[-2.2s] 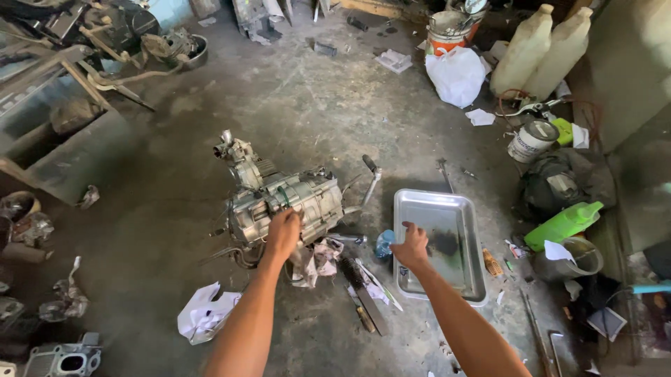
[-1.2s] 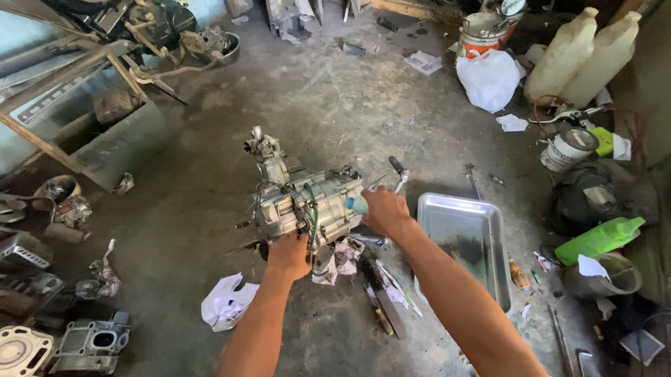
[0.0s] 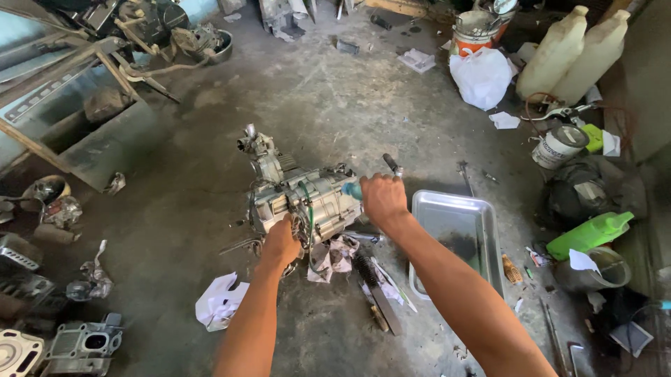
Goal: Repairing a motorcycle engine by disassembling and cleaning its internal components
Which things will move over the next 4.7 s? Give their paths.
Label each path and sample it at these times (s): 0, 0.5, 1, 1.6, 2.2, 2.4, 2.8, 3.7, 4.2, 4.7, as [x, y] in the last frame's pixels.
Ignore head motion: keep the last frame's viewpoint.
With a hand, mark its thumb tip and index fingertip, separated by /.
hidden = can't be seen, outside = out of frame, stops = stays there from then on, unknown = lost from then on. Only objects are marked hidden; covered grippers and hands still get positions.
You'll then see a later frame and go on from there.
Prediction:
small blue plastic bottle: [361, 191] [361, 186] [352, 195] [364, 206] [369, 198] [370, 200] [367, 204] [400, 247] stops
white toothbrush: [395, 286] [395, 286] [395, 286] [395, 286] [395, 286] [395, 286] [395, 286] [395, 286] [389, 279] [380, 278]
left hand: [294, 238]/[290, 226] [305, 225]/[292, 220] [303, 221]/[290, 220] [301, 219]/[290, 218] [300, 220]/[290, 219] [300, 219]/[290, 216] [300, 217]/[290, 214] [297, 214]/[287, 212] [294, 213]/[286, 210] [292, 214]/[286, 205]
right hand: [372, 192]/[369, 186] [371, 188]/[369, 182] [363, 197]/[362, 189] [358, 217]/[376, 202] [369, 210]/[380, 198] [373, 211]/[384, 198] [365, 217]/[373, 207] [394, 261]/[414, 245] [392, 292]/[389, 282] [387, 285]/[382, 278]

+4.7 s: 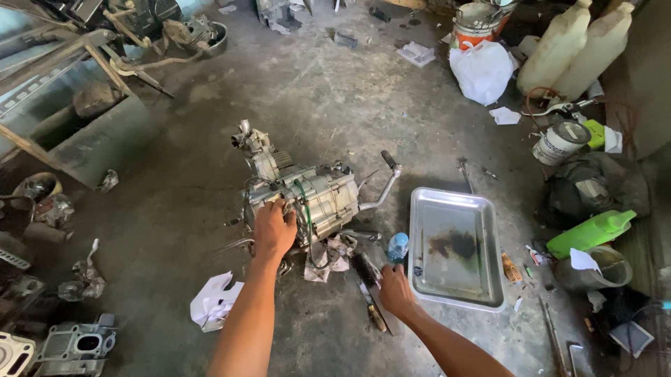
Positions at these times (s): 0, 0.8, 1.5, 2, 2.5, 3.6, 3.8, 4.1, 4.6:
white toothbrush: [381, 278] [321, 212] [320, 217] [321, 215] [327, 209] [322, 217] [321, 228] [315, 231] [325, 226]
left hand: [291, 213]/[284, 204] [290, 221]/[285, 185] [292, 220]/[290, 189] [294, 220]/[294, 193] stops
right hand: [387, 284]/[383, 276] [321, 221]/[316, 207] [324, 229]/[320, 216] [326, 229]/[322, 215] [331, 221]/[329, 210] [324, 233]/[321, 216] [325, 244]/[322, 228] [316, 243]/[315, 228] [326, 237]/[323, 221]

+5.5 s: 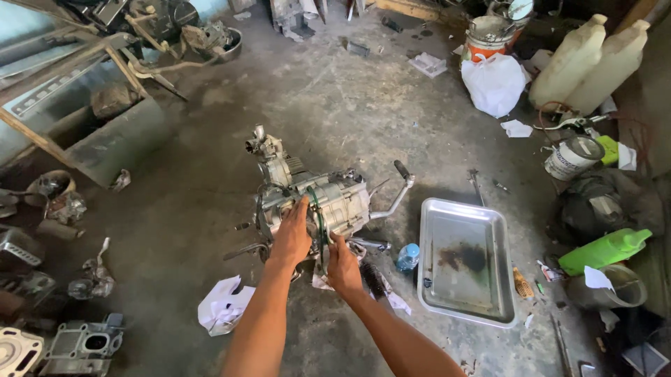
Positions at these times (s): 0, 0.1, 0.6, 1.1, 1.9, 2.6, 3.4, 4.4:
white toothbrush: [334, 240] [335, 241] [341, 238] [353, 240] [340, 242] stops
left hand: [300, 229]/[305, 198] [300, 229]/[305, 196] [297, 230]/[303, 197] [308, 220]/[305, 210] [317, 218]/[314, 215] [301, 212]/[296, 211] [305, 212]/[304, 209] [301, 265]/[297, 255]
right hand: [331, 249]/[327, 236] [332, 250]/[329, 236] [344, 247]/[337, 234] [358, 247]/[351, 235] [347, 250]/[339, 241] [345, 251]/[340, 242] [340, 255]/[334, 238] [343, 261]/[338, 245]

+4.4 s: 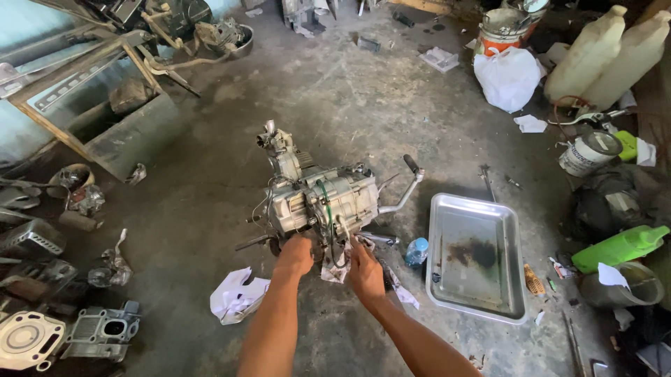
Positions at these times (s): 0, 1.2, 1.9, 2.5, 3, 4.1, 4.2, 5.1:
left hand: [311, 258]/[307, 249] [334, 235]/[319, 211] [329, 231]/[318, 208] [328, 228]/[319, 205] stops
right hand: [352, 255]/[348, 239] [350, 260]/[348, 246] [356, 240]/[353, 229] [360, 254]/[361, 242] [361, 246]/[363, 236] [357, 245]/[359, 236] [357, 249]/[356, 239] [356, 245]/[355, 233]

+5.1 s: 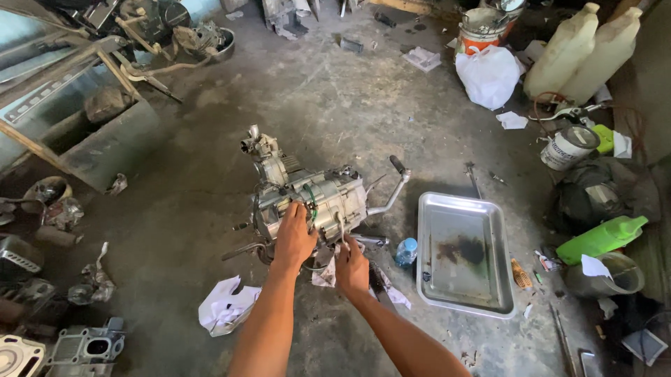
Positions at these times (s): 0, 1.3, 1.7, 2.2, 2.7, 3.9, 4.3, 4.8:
white toothbrush: [343, 238] [360, 236] [354, 229] [363, 227] [357, 234] [362, 226] [367, 231] [356, 229]
right hand: [344, 247]/[343, 236] [364, 243]/[358, 236] [357, 237]/[353, 230] [373, 232]/[362, 230] [358, 237]/[357, 229] [369, 235]/[363, 229] [372, 237]/[368, 233] [360, 241]/[356, 231]

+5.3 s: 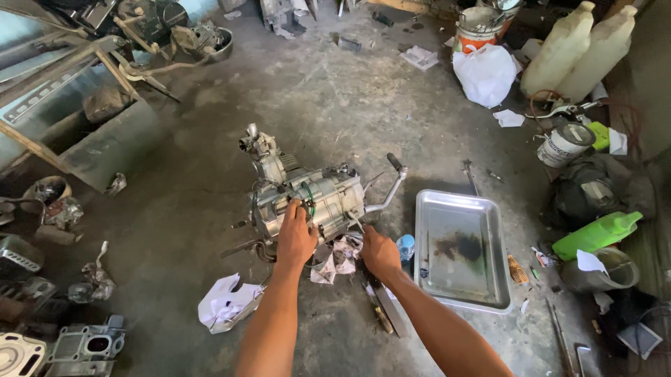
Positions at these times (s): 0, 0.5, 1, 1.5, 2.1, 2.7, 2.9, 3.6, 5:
white toothbrush: [363, 227] [357, 228] [363, 227] [349, 240] [372, 254] [393, 274] [398, 279] [403, 290] [403, 290]
wooden-handled wire brush: [384, 298] [384, 298] [384, 298] [384, 298] [384, 298] [384, 298] [384, 298] [389, 294] [361, 226]
left hand: [312, 226]/[303, 212] [313, 227]/[304, 213] [313, 229]/[303, 214] [312, 227]/[303, 213] [313, 227]/[303, 216] [276, 224]/[263, 217] [263, 232]/[251, 229] [267, 243]/[258, 245] [317, 209]/[325, 186]
right hand: [365, 238]/[363, 231] [363, 240]/[359, 228] [364, 235]/[362, 227] [353, 260]/[350, 254] [372, 264]/[375, 262] [393, 286]/[397, 281] [383, 295]/[389, 286] [386, 313]/[393, 298] [340, 252]/[351, 243]

